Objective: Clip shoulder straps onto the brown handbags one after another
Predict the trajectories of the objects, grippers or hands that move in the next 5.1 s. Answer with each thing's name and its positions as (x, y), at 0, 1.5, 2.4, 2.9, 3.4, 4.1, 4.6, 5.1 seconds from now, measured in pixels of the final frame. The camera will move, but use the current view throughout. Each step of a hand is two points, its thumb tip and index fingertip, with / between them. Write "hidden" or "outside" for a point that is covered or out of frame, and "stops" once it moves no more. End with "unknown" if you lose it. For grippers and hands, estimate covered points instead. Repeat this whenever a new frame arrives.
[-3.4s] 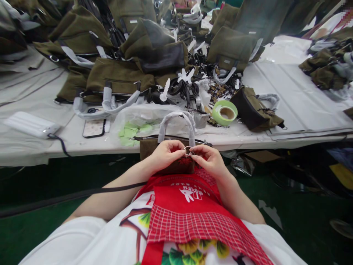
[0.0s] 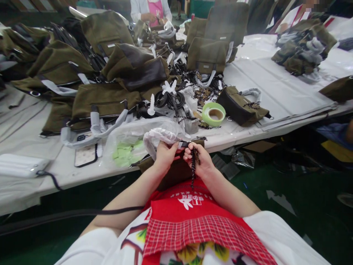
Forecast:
olive-brown handbag with wrapped handles: (174, 166) (264, 76) hidden hidden hidden hidden hidden hidden
olive-brown handbag with wrapped handles: (241, 107) hidden hidden hidden (230, 173) (220, 170) (234, 162) (272, 141)
braided cord charm with metal ring: (194, 163) (269, 75) hidden hidden hidden hidden hidden hidden
left hand: (179, 142)/(176, 140) (165, 145)/(163, 136) (165, 144)/(163, 137) (164, 144)/(164, 137) (165, 144)/(163, 136) (212, 154)/(212, 149) (248, 183)/(252, 184) (195, 142)/(199, 140)
right hand: (191, 145)/(191, 150) (291, 76)/(285, 82) unknown

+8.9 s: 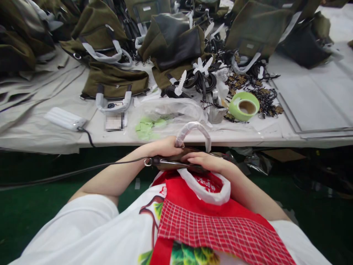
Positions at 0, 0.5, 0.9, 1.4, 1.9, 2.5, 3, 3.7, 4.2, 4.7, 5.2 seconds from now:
olive-brown handbag with wrapped handles: (185, 162) (192, 161) (192, 160) (197, 165) (196, 164) (188, 164) (188, 160) (155, 172) (175, 166) (173, 164) (175, 167)
left hand: (181, 152)/(182, 153) (188, 144)/(185, 144) (190, 145)/(188, 146) (197, 147)/(194, 150) (192, 146)/(191, 148) (186, 145)/(185, 147) (188, 142)/(187, 144) unknown
right hand: (188, 163)/(181, 167) (180, 161)/(178, 162) (184, 160)/(183, 161) unknown

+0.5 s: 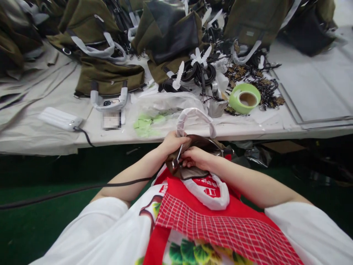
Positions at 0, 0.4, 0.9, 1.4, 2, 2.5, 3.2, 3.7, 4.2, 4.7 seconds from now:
olive-brown handbag with wrapped handles: (193, 156) (194, 156) (196, 160) (196, 158) (190, 158) (189, 155) (174, 162) (184, 160) stops
left hand: (188, 139)/(186, 140) (190, 141)/(189, 142) (198, 142)/(195, 145) (192, 141)/(191, 143) (187, 141)/(185, 143) (188, 137)/(187, 140) unknown

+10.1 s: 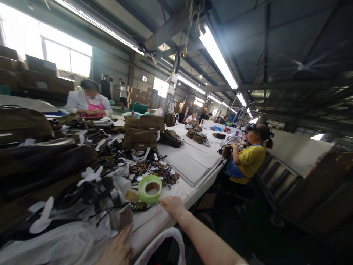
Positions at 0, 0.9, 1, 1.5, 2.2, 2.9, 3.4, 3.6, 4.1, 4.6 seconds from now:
olive-brown handbag with wrapped handles: (160, 256) (160, 256) (160, 256) outside outside outside outside outside outside outside
coiled black shoulder strap: hidden hidden hidden hidden (95, 190) (95, 190) (95, 190) (95, 190) (95, 190) (84, 195)
left hand: (128, 252)/(130, 256) (128, 257)/(131, 261) (127, 262)/(132, 264) (129, 264)/outside outside outside outside outside outside (81, 207)/(80, 205)
right hand: (161, 205)/(160, 206) (161, 208)/(158, 209) (151, 231)/(145, 235) (166, 204)/(164, 202) outside outside outside outside outside outside

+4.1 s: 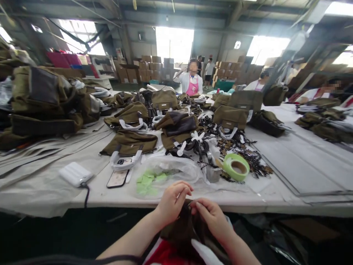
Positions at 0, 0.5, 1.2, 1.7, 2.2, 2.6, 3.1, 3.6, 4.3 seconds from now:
olive-brown handbag with wrapped handles: (190, 230) (214, 227) (214, 227) (188, 230) (182, 227) (179, 235) (179, 234) (179, 228) (195, 238)
coiled black shoulder strap: (197, 145) (195, 145) (192, 161) (185, 190) stops
left hand: (188, 189)/(190, 199) (197, 151)/(196, 150) (191, 161)/(191, 159) (170, 193)/(168, 197) (166, 215)/(164, 215) (169, 210)/(169, 211) (171, 209)/(175, 203) (174, 208)/(179, 203) (189, 221)/(191, 216)
right hand: (195, 203)/(190, 209) (210, 204)/(205, 210) (212, 207)/(208, 213) (195, 209)/(194, 215) (192, 210)/(191, 216) (182, 225)/(184, 235) (181, 222)/(183, 231) (185, 215)/(183, 213) (190, 215)/(190, 217)

